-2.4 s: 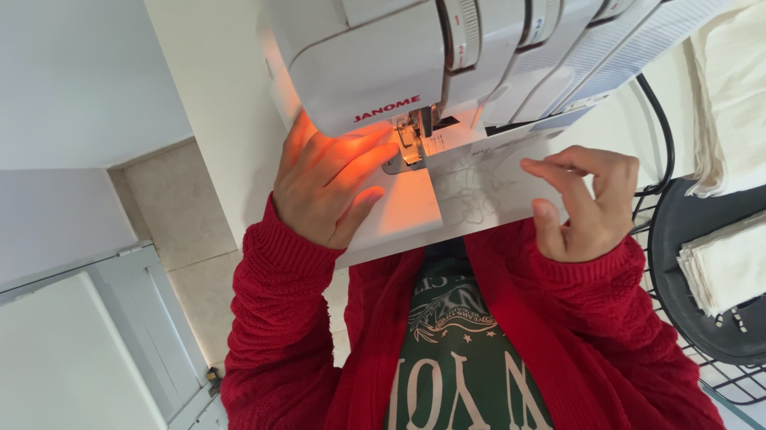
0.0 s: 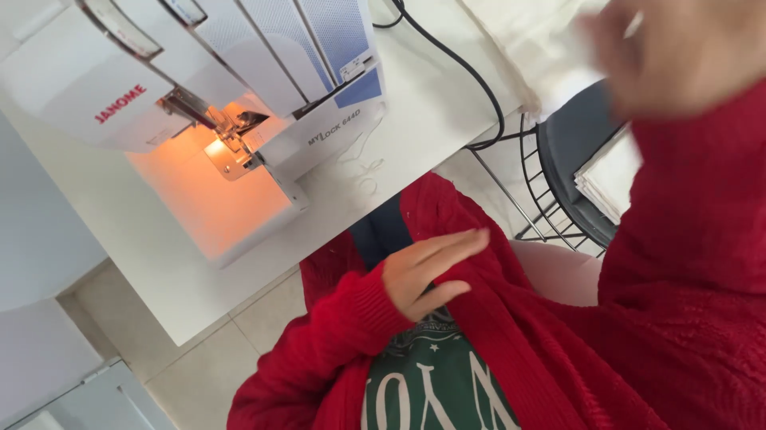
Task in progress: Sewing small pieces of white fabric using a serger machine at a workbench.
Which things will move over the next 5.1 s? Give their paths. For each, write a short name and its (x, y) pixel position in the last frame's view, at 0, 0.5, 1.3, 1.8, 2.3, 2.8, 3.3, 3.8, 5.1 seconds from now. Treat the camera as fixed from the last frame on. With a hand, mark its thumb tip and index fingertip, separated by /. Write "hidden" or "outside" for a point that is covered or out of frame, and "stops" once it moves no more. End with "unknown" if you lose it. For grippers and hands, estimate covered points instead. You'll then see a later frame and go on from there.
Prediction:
white fabric piece: (577, 48) (398, 236) (218, 229) (230, 211) (224, 213) (220, 207) (215, 208) (211, 210) (199, 207)
left hand: (464, 286)/(475, 234) (387, 241)/(396, 239) (149, 261)/(118, 233) (277, 244)/(251, 195) (271, 240)/(248, 186) (271, 236)/(253, 183) (265, 230)/(250, 176) (263, 229)/(244, 177) (257, 219)/(236, 173)
right hand: (564, 47)/(572, 7) (433, 259)/(384, 153) (282, 182)/(313, 175) (284, 173)/(279, 155) (276, 176)/(260, 169) (238, 156)/(251, 139) (244, 158)/(260, 151) (248, 180)/(268, 188) (248, 213)/(251, 194)

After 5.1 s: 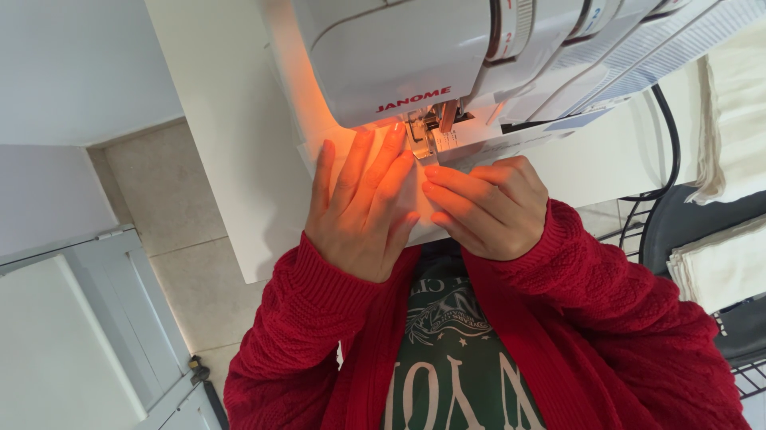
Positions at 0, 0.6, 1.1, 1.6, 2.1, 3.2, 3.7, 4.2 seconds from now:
white fabric piece: (365, 182) (366, 180) (364, 174) (358, 163) (351, 152) (326, 125) (318, 111) (328, 115)
left hand: (419, 217)/(410, 154) (417, 207)/(407, 144) (421, 220)/(413, 170) (401, 206)/(412, 165) (402, 207)/(409, 153) (409, 206)/(406, 155) (403, 193)/(400, 142) (402, 185)/(400, 131)
right hand: (433, 216)/(425, 188) (428, 212)/(429, 205) (433, 230)/(428, 197) (437, 227)/(434, 191) (438, 219)/(430, 176) (446, 209)/(454, 182) (504, 217)/(506, 203) (554, 213)/(552, 201)

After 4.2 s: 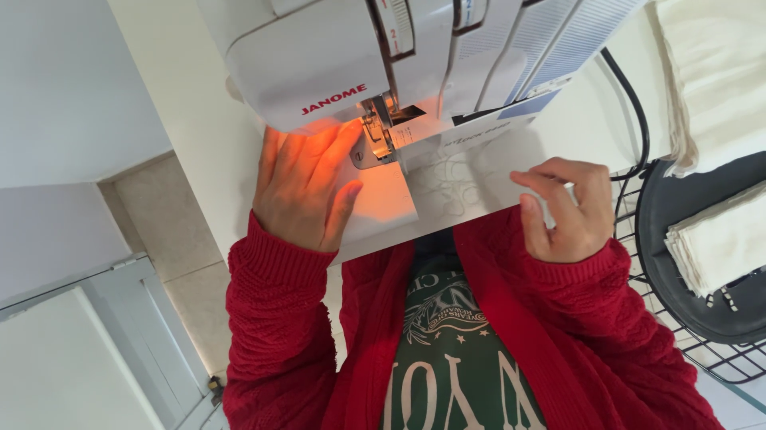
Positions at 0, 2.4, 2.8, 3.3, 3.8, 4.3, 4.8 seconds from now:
white fabric piece: (269, 119) hidden hidden (254, 99) stops
white fabric piece: hidden hidden (562, 209) (383, 204) (313, 207) (341, 188) (341, 185)
left hand: (363, 180)/(354, 127) (527, 329)/(543, 248) (541, 212)/(562, 131) (310, 205)/(281, 147) (218, 225)/(182, 186) (364, 217)/(372, 183) (382, 212)/(375, 173)

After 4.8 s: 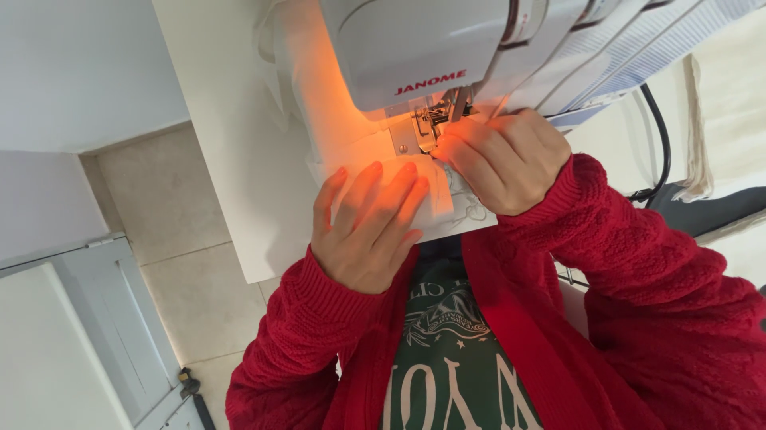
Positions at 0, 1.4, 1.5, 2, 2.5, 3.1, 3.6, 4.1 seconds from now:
white fabric piece: (383, 189) (379, 188) (379, 188) (378, 188) (368, 181) (369, 177) (367, 171) (363, 157)
left hand: (418, 221)/(419, 181) (413, 200)/(410, 161) (413, 198)/(410, 159) (421, 193)/(415, 152) (396, 207)/(405, 174) (405, 211)/(409, 172) (405, 215)/(411, 180) (400, 200)/(407, 169)
right hand: (454, 131)/(448, 136) (451, 146)/(449, 151) (451, 147)/(448, 151) (451, 142)/(444, 146) (441, 217)/(432, 203) (437, 208)/(432, 193) (432, 201)/(431, 179) (438, 218)/(440, 198)

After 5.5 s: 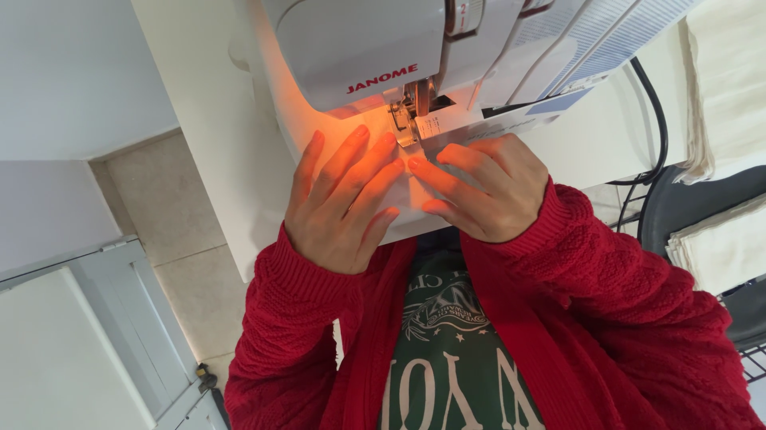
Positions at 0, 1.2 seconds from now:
white fabric piece: (329, 134) (296, 113)
left hand: (399, 204)/(394, 163) (393, 184)/(386, 138)
right hand: (418, 193)/(419, 165) (486, 182)/(497, 155)

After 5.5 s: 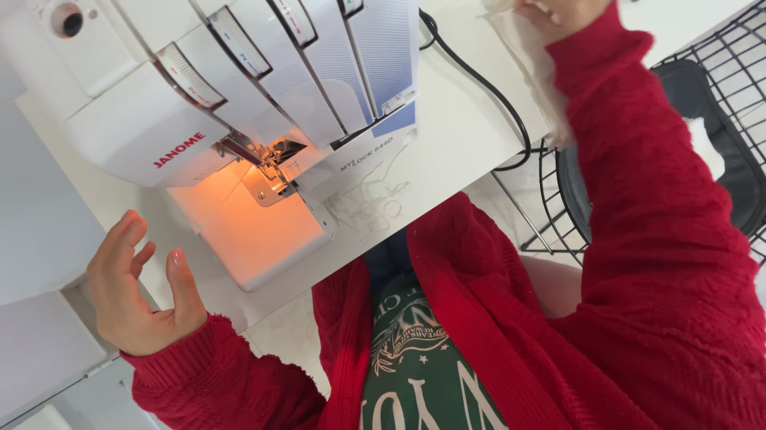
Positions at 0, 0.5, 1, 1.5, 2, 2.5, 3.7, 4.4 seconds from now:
white fabric piece: hidden hidden (517, 137) (347, 306) (222, 307) (244, 273) (236, 263) (229, 264)
left hand: (176, 254)/(141, 225) (175, 259)/(138, 231) (433, 311)/(400, 230) (319, 318)/(314, 273) (146, 330)/(86, 320) (300, 287)/(274, 256) (279, 271)/(250, 229) (282, 265)/(247, 234)

